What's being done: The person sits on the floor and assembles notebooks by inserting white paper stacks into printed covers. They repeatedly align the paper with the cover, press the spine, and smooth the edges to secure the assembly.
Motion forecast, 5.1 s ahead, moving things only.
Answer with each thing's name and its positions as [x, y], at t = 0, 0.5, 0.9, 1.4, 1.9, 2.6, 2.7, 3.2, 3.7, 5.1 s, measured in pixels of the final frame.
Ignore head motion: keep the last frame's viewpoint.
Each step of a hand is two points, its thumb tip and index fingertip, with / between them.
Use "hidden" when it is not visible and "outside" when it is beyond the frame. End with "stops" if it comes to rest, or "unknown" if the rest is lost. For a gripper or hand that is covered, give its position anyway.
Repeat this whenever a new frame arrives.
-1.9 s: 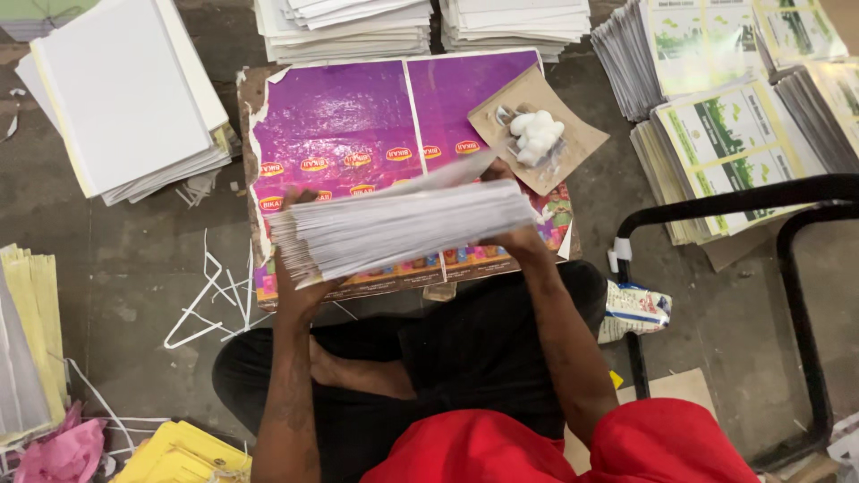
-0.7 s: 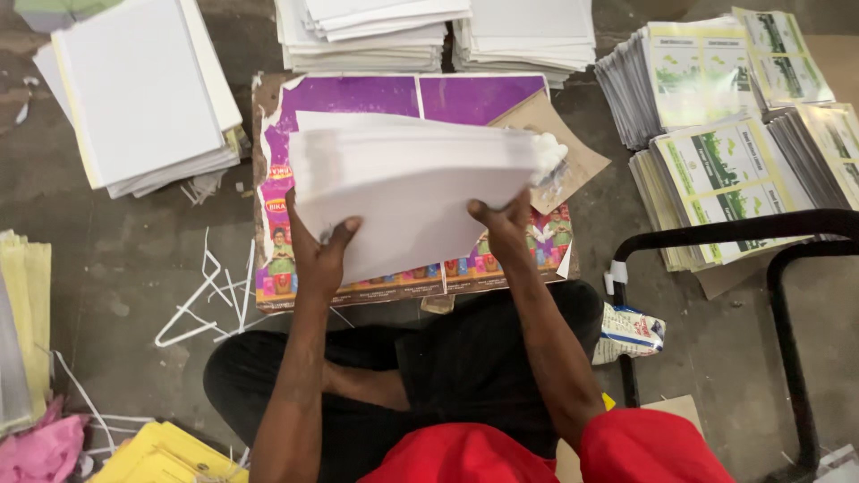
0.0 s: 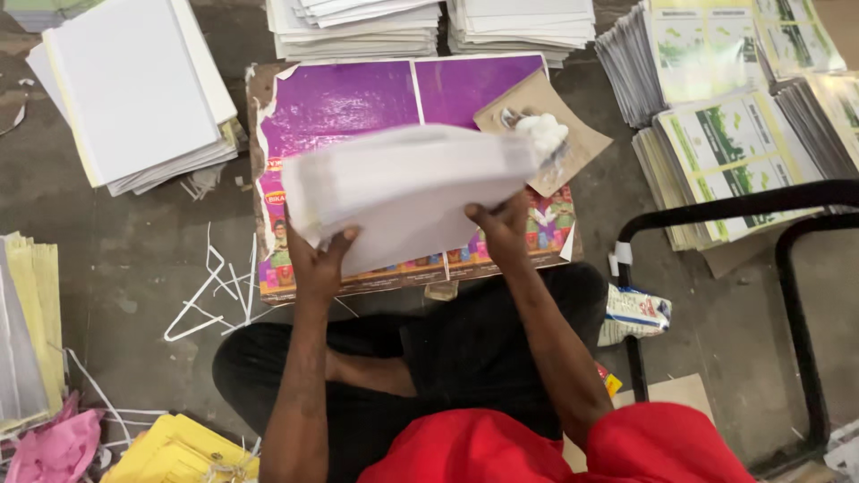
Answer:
stack of white notebooks with printed covers: [409, 192] [407, 196] [394, 206] [395, 201] [396, 201] [411, 217] [392, 248] [436, 274] [429, 275] [418, 187]
single notebook with green printed cover: hidden hidden hidden [409, 129] [406, 187] [406, 187] [406, 187] hidden hidden hidden
left hand: [350, 219]/[300, 181] [358, 236]/[318, 190] [360, 232]/[307, 182] [362, 228]/[319, 182] [363, 229]/[326, 192] [351, 239]/[331, 211] [323, 237]/[296, 202] [300, 289]/[359, 288] [375, 284]/[364, 270] [361, 236]/[329, 208]
right hand: [461, 206]/[474, 165] [488, 220]/[508, 131] [420, 221]/[434, 145] [403, 224]/[402, 154] [427, 214]/[411, 150] [429, 225]/[417, 187] [460, 260]/[441, 211] [496, 278]/[496, 257] [485, 276]/[490, 252] [484, 213]/[498, 171]

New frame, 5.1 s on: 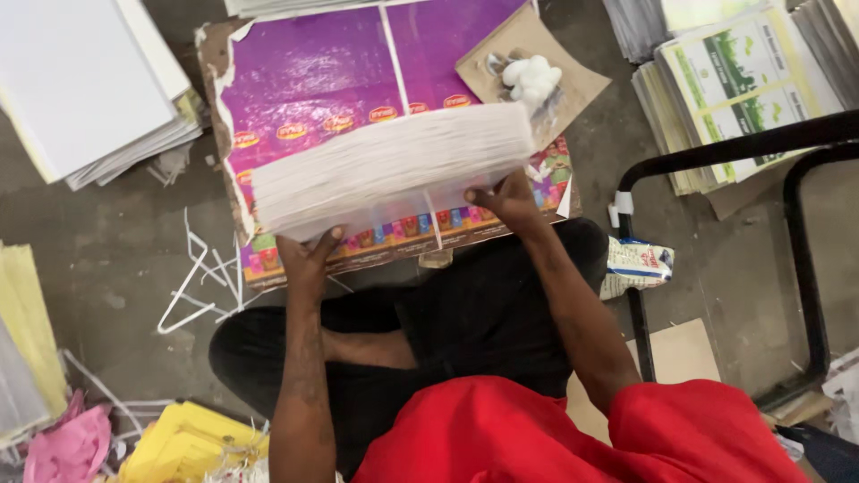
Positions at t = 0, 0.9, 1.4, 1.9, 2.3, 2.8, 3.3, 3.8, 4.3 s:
stack of white notebooks with printed covers: [396, 172] [396, 175] [398, 177] [417, 161] [428, 157] [442, 162] [456, 167] [471, 196] [395, 305]
left hand: [340, 229]/[304, 201] [345, 226]/[322, 205] [348, 236]/[335, 228] [338, 232]/[308, 210] [345, 225]/[315, 210] [336, 221]/[308, 204] [337, 224]/[309, 201] [341, 235]/[324, 201] [298, 263]/[274, 253]
right hand: [467, 195]/[479, 149] [468, 194]/[485, 156] [469, 194]/[475, 170] [469, 188]/[475, 162] [479, 183]/[485, 151] [502, 178]/[508, 157] [539, 167]/[538, 161] [543, 183]/[541, 178] [507, 266]/[511, 263]

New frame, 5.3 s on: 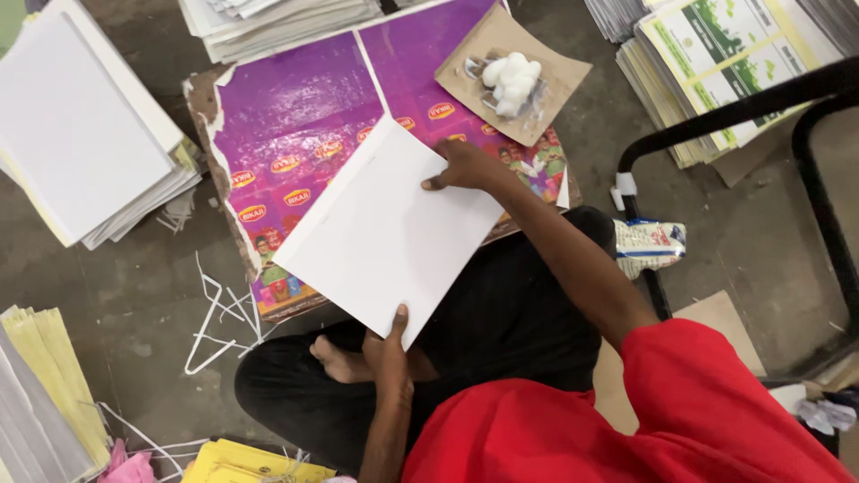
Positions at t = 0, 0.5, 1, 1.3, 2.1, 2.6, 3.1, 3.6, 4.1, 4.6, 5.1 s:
stack of white notebooks with printed covers: [389, 231] [414, 236] [446, 282] [430, 281] [362, 189] [371, 168] [378, 177] [379, 192] [357, 203] [349, 210] [427, 247]
left hand: [400, 306]/[390, 303] [455, 306]/[453, 305] [344, 299]/[379, 299] [390, 296]/[384, 281] [337, 248]/[317, 231] [329, 239]/[285, 209] [334, 230]/[310, 213] [342, 241]/[303, 209] [336, 239]/[302, 211] [332, 237]/[302, 212] [240, 321]/[326, 273]
right hand: [425, 189]/[434, 153] [465, 260]/[470, 255] [497, 279]/[494, 261] [483, 281]/[484, 255] [434, 208]/[439, 158] [432, 184]/[432, 160] [433, 186]/[435, 162] [449, 199]/[434, 118] [397, 220]/[376, 158] [350, 235]/[339, 183] [499, 220]/[509, 199]

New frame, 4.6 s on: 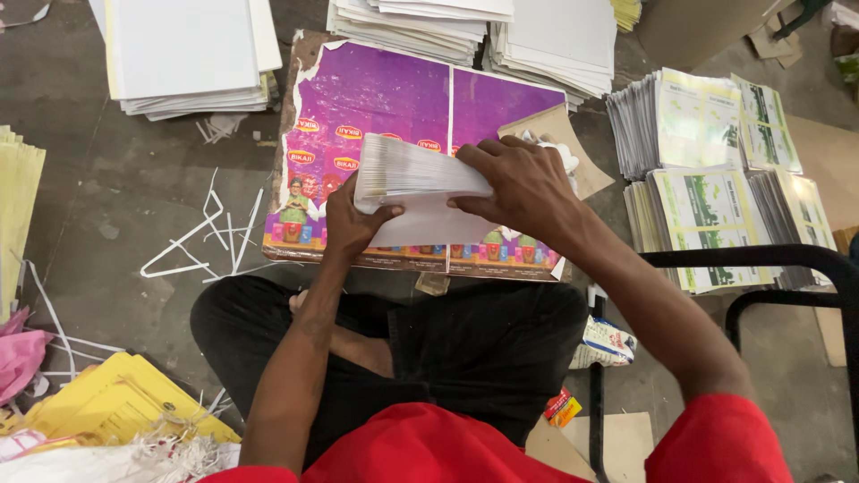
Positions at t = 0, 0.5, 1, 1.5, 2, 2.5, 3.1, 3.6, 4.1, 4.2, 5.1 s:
stack of white notebooks with printed covers: [443, 190] [481, 255] [457, 247] [459, 201] [458, 194] [459, 190] [464, 188] [473, 196] [467, 197] [468, 197] [463, 181]
left hand: [407, 208]/[389, 175] [306, 238]/[385, 236] [394, 252]/[377, 227] [392, 229]/[364, 183] [394, 223]/[365, 181] [388, 215]/[366, 183] [386, 215]/[361, 187] [398, 226]/[355, 187] [398, 227]/[351, 185] [400, 227]/[352, 185] [399, 197]/[365, 172]
right hand: [447, 208]/[459, 162] [561, 256]/[567, 246] [524, 258]/[529, 245] [496, 239]/[506, 217] [497, 233]/[510, 208] [496, 227]/[510, 206] [497, 224]/[509, 207] [509, 225]/[513, 206] [501, 226]/[512, 204] [501, 226]/[513, 202] [502, 237]/[520, 215]

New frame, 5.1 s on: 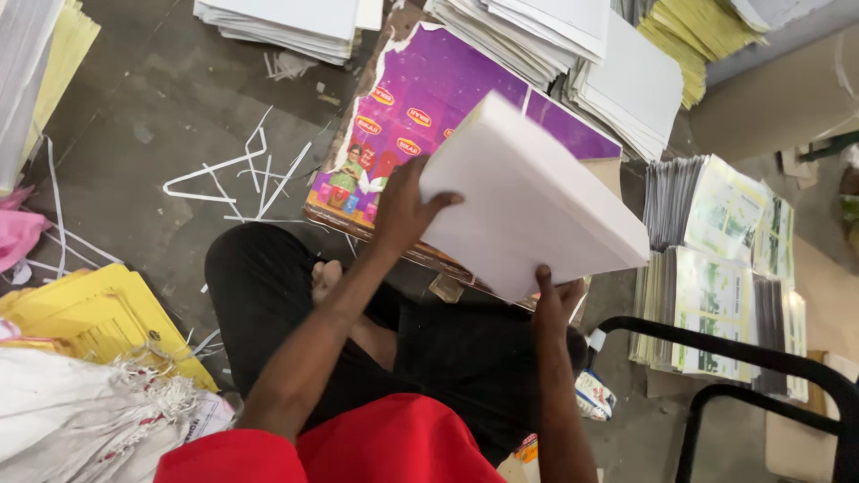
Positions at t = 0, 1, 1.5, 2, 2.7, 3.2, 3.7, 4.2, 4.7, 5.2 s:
stack of white notebooks with printed covers: [526, 199] [484, 211] [486, 211] [479, 210] [479, 205] [475, 208] [482, 211] [494, 213] [487, 201] [484, 199]
left hand: [464, 196]/[435, 158] [486, 166]/[475, 141] [483, 165]/[476, 138] [481, 168]/[480, 123] [365, 232]/[333, 226] [416, 266]/[404, 260] [416, 260]/[396, 264] [478, 240]/[493, 224] [506, 199]/[521, 194] [519, 203]/[519, 192]
right hand: [540, 265]/[563, 249] [471, 271]/[454, 271] [496, 250]/[504, 226] [492, 245]/[494, 236] [489, 248]/[492, 239] [484, 248]/[488, 242] [486, 257]/[490, 248] [485, 253]/[488, 248] [488, 259]/[491, 245] [642, 248]/[646, 217]

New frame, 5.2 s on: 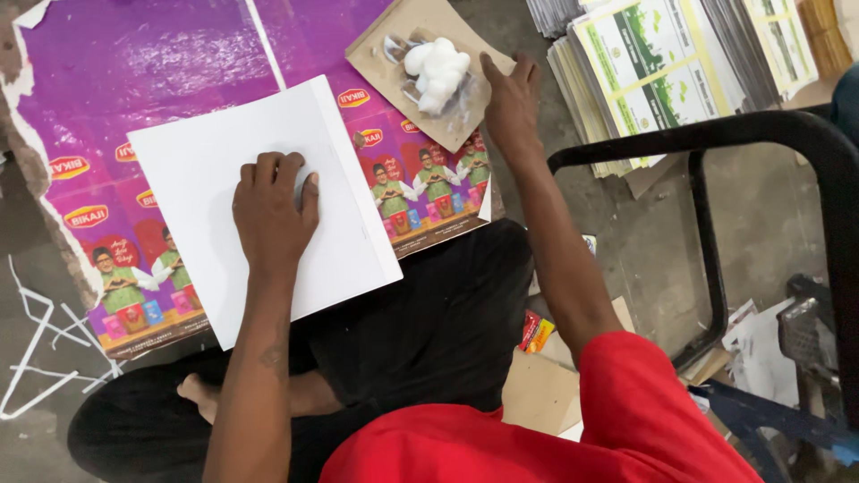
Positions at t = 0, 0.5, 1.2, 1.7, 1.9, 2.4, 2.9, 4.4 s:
stack of white notebooks with printed covers: [266, 208] [267, 210] [261, 219] [254, 215] [253, 213] [256, 213] [252, 221] [262, 209]
left hand: [311, 177]/[300, 165] [311, 176]/[299, 163] [304, 184]/[295, 155] [296, 183]/[288, 155] [296, 180]/[287, 153] [302, 185]/[291, 159] [299, 186]/[286, 160] [331, 188]/[285, 167]
right hand: [503, 93]/[484, 54] [504, 97]/[477, 81] [339, 93]/[327, 84] [369, 205]/[348, 195] [392, 270]/[373, 252] [398, 225]/[403, 181] [357, 221]/[352, 179] [330, 164]/[350, 103]

